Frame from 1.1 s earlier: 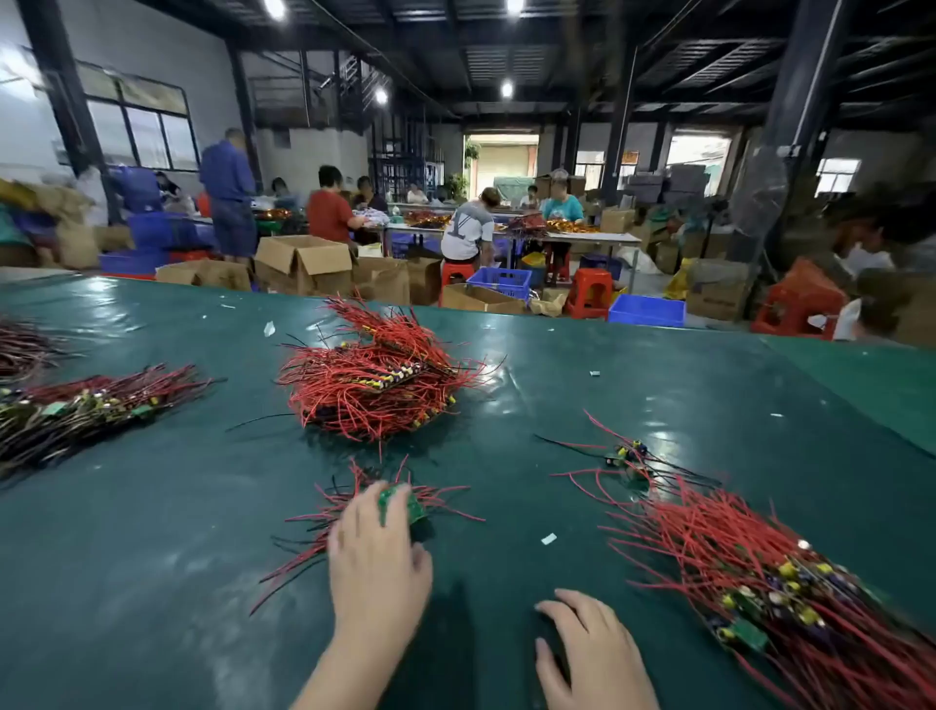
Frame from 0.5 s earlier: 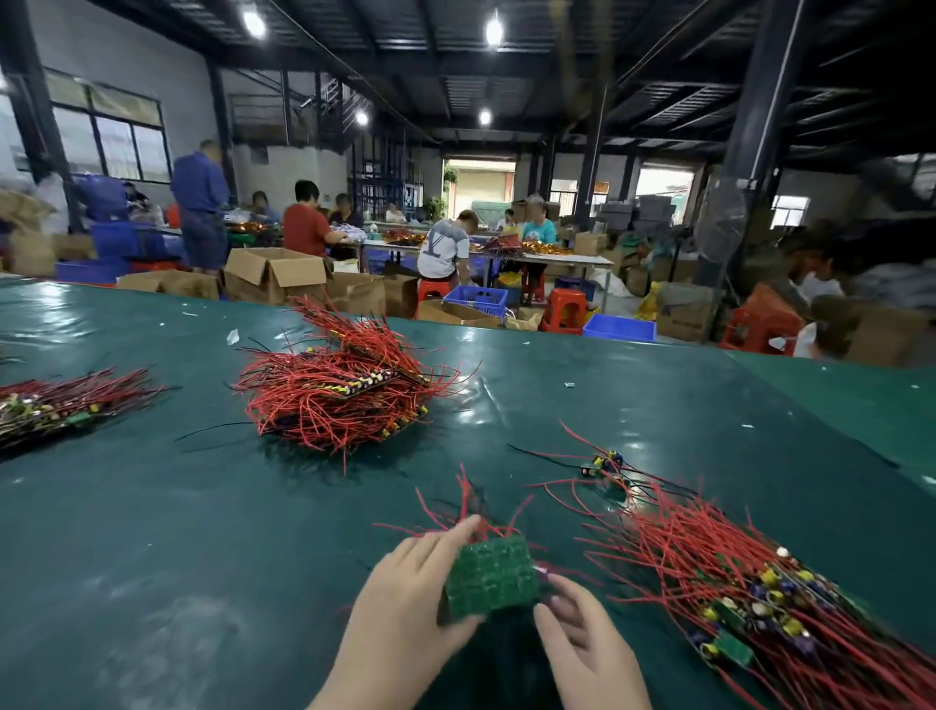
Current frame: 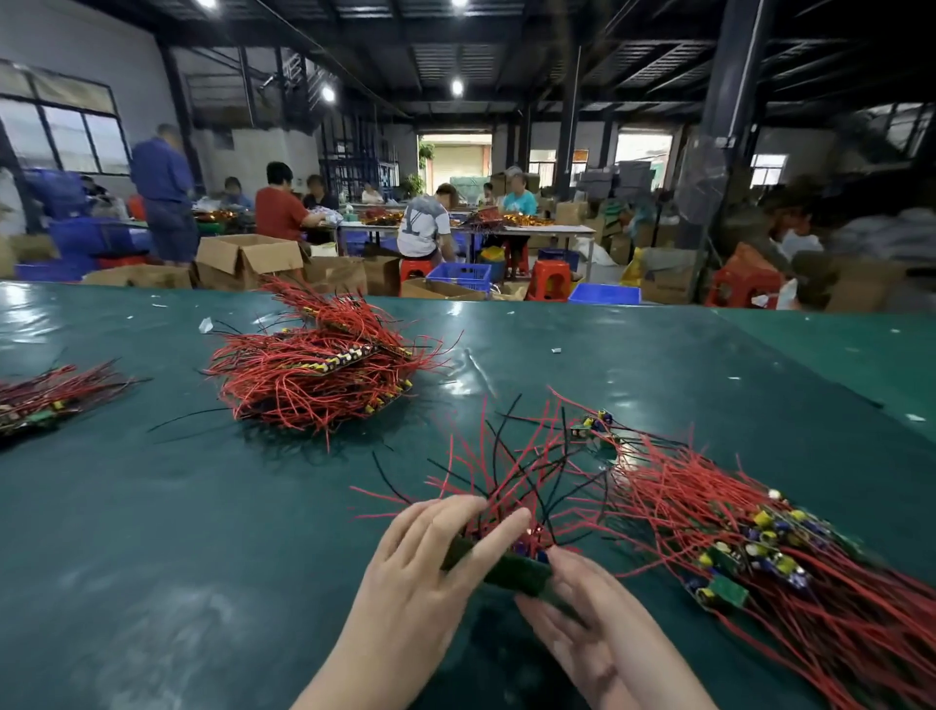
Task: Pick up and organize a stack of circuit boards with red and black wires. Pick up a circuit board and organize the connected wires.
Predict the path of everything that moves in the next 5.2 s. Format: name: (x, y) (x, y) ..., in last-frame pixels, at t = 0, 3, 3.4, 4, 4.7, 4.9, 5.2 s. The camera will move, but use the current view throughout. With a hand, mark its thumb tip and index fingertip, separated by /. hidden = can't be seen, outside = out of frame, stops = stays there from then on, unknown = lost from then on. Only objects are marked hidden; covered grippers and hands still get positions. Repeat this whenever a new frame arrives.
panel of joined circuit boards with red and black wires: (500, 567) hidden hidden (328, 501) (336, 552) (293, 591) (293, 591)
small circuit board with red and black wires: hidden hidden hidden (616, 531) (574, 554) (566, 554) (535, 549)
small circuit board with red and black wires: hidden hidden hidden (627, 502) (590, 520) (583, 523) (550, 517)

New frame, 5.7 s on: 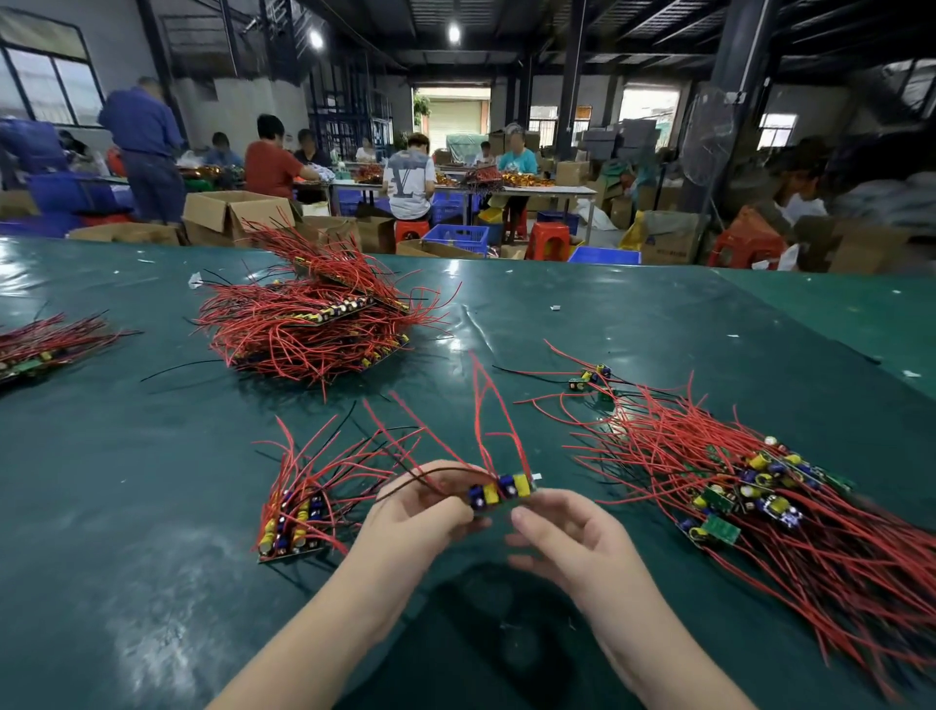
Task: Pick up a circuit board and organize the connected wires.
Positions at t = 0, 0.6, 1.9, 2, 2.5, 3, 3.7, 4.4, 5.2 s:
small circuit board with red and black wires: (484, 495) (500, 511) (465, 488) (462, 517) hidden hidden hidden hidden hidden
small circuit board with red and black wires: (516, 485) (531, 511) (549, 479) (546, 479) (509, 494) (501, 507) (518, 453) (531, 484) (526, 494)
left hand: (475, 517)/(495, 490) (507, 530)/(507, 505) (466, 485)/(465, 485) (458, 498)/(447, 480) (497, 500)/(506, 477) (487, 497)/(490, 497) (487, 426)/(493, 421) (497, 457)/(498, 453) (498, 476)/(493, 467)
right hand: (505, 529)/(507, 511) (519, 534)/(508, 516) (550, 496)/(533, 483) (542, 499)/(529, 473) (513, 496)/(502, 479) (497, 527)/(498, 500) (527, 462)/(528, 459) (534, 508)/(552, 493) (521, 515)/(537, 517)

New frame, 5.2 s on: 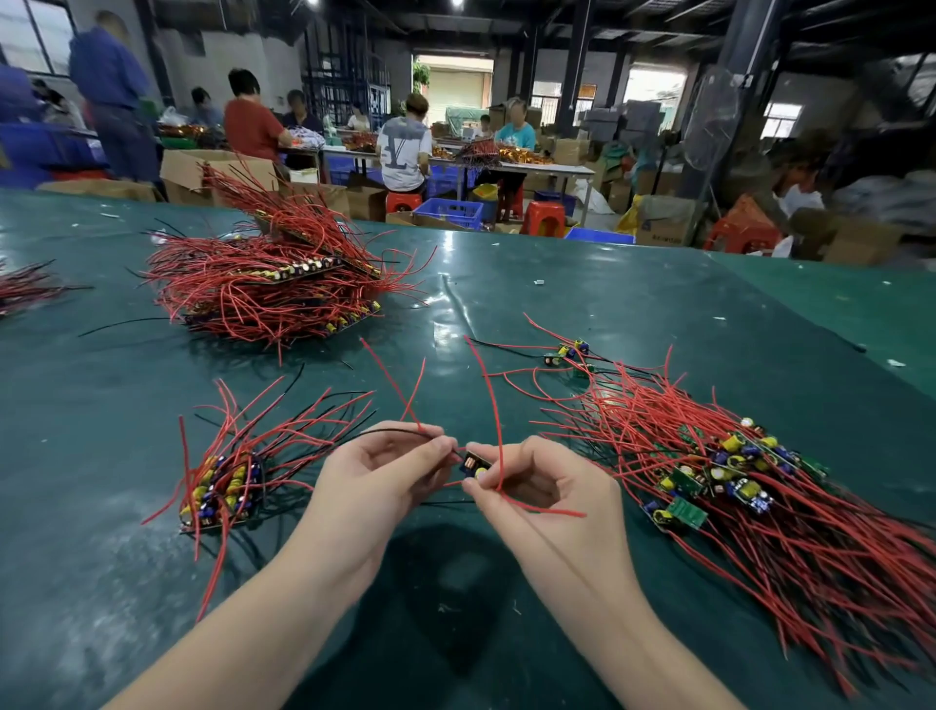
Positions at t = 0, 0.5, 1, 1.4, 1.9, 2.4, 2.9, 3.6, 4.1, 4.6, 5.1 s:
small circuit board with red and black wires: (474, 466) (495, 454) (491, 457) (468, 473) (487, 465) (495, 462) (501, 451) (521, 468) (514, 482) (524, 499) (519, 493)
left hand: (447, 446)/(441, 436) (439, 426)/(456, 421) (419, 420)/(425, 411) (426, 426)/(426, 418) (408, 403)/(422, 396) (381, 388)/(392, 391) (376, 389)/(392, 395) (394, 393)/(402, 406) (444, 423)/(456, 421) (478, 464)/(472, 452) (449, 424)/(474, 426)
right hand: (467, 488)/(481, 491) (499, 466)/(512, 454) (497, 463)/(508, 453) (466, 483)/(471, 452) (494, 474)/(487, 443) (495, 468)/(498, 438) (504, 458)/(507, 432) (479, 479)/(476, 472) (485, 467)/(488, 478) (479, 478)/(487, 488) (479, 464)/(484, 477)

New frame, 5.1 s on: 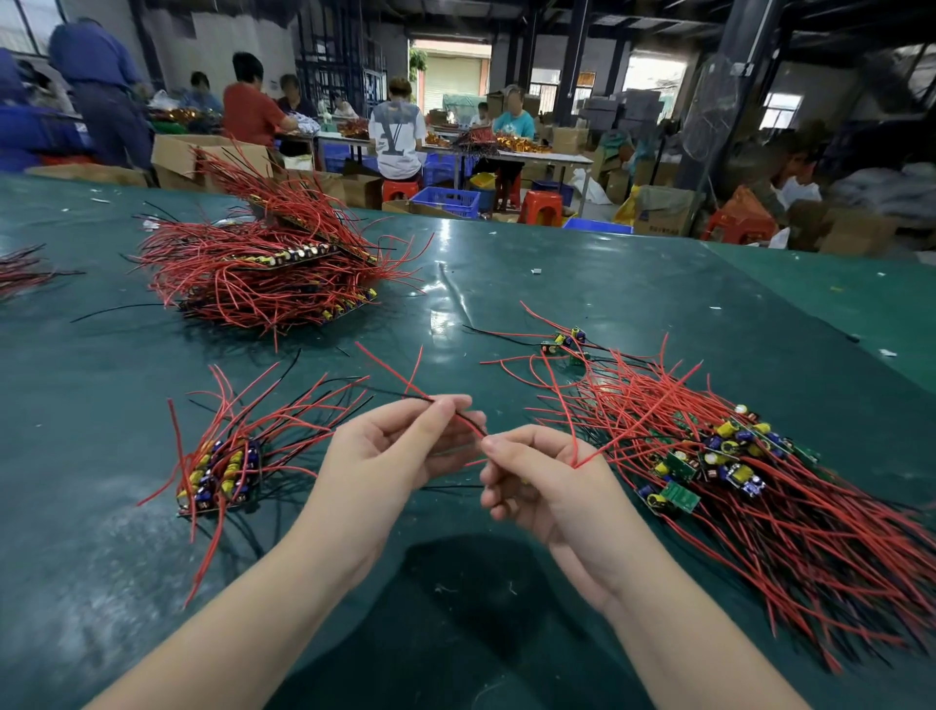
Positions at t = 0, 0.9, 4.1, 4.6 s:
small circuit board with red and black wires: (515, 476) (511, 488) (482, 443) (474, 428)
left hand: (446, 407)/(471, 410) (388, 384)/(411, 379) (489, 436)/(477, 438) (454, 423)/(482, 423)
right hand: (475, 447)/(481, 459) (468, 476)/(468, 482) (496, 447)/(512, 436) (512, 437)/(520, 416)

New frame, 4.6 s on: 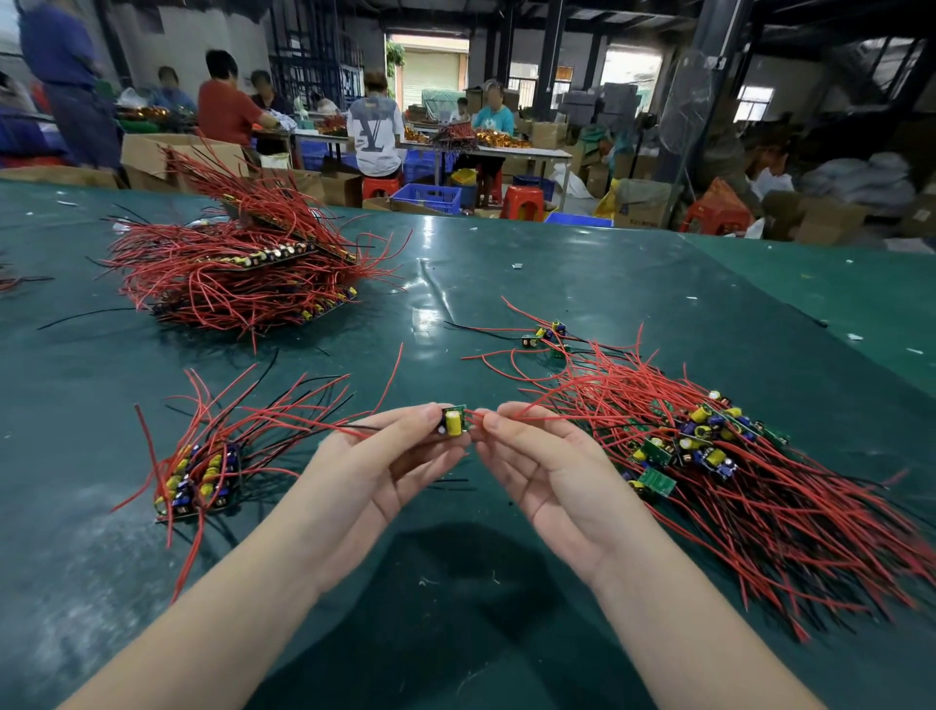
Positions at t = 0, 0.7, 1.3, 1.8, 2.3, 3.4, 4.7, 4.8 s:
left hand: (432, 418)/(460, 417) (435, 420)/(458, 420) (432, 417)/(447, 413) (445, 433)/(464, 429) (444, 431)/(464, 426) (441, 438)/(458, 434) (449, 429)/(471, 420) (442, 429)/(463, 416)
right hand: (490, 429)/(497, 408) (508, 411)/(505, 397) (490, 430)/(495, 412) (494, 424)/(498, 412) (508, 407)/(497, 402) (561, 380)/(549, 383) (470, 432)/(457, 420) (483, 424)/(473, 415)

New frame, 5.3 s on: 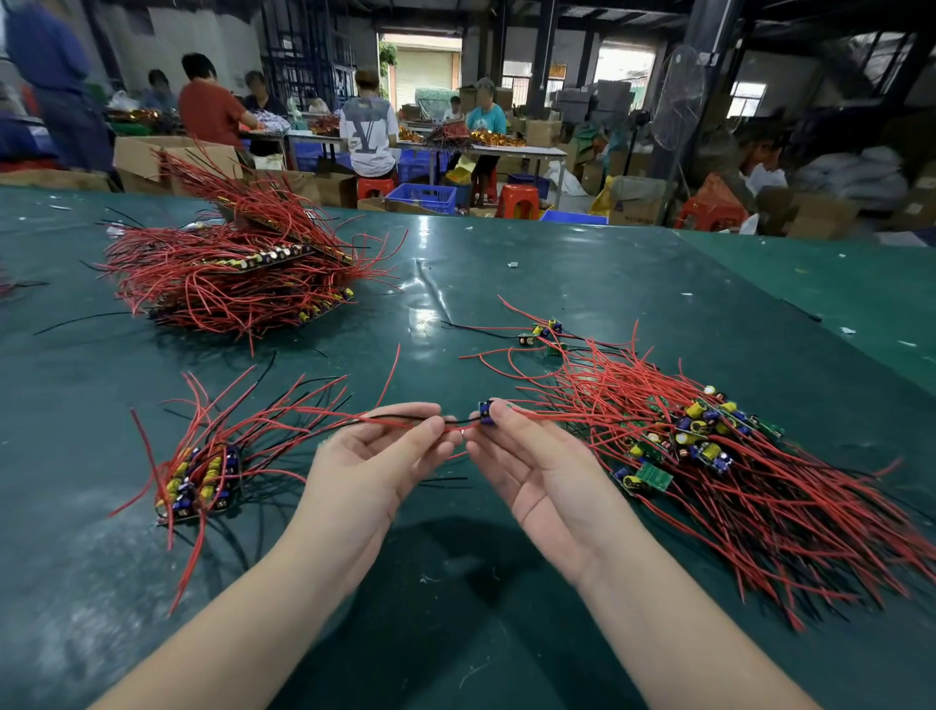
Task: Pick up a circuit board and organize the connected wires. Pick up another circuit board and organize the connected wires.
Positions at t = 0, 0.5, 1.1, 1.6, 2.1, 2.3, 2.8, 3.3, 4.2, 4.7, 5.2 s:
small circuit board with red and black wires: (487, 411) (486, 412) (471, 420) (464, 424) (464, 434) (487, 414) (495, 409) (491, 414) (751, 319) (712, 401) (707, 406)
left hand: (436, 427)/(438, 413) (451, 433)/(442, 420) (423, 423)/(416, 405) (419, 422)/(424, 411) (420, 421)/(429, 425) (439, 433)/(440, 429) (402, 397)/(435, 385) (364, 392)/(398, 391) (467, 451)/(508, 464) (473, 459)/(511, 488) (473, 461)/(509, 483)
right hand: (492, 413)/(481, 408) (492, 412)/(479, 410) (466, 430)/(463, 418) (461, 440)/(454, 421) (450, 451)/(459, 433) (487, 421)/(481, 407) (500, 412)/(490, 401) (492, 422)/(483, 411) (721, 312)/(770, 245) (727, 386)/(722, 377) (699, 412)/(693, 405)

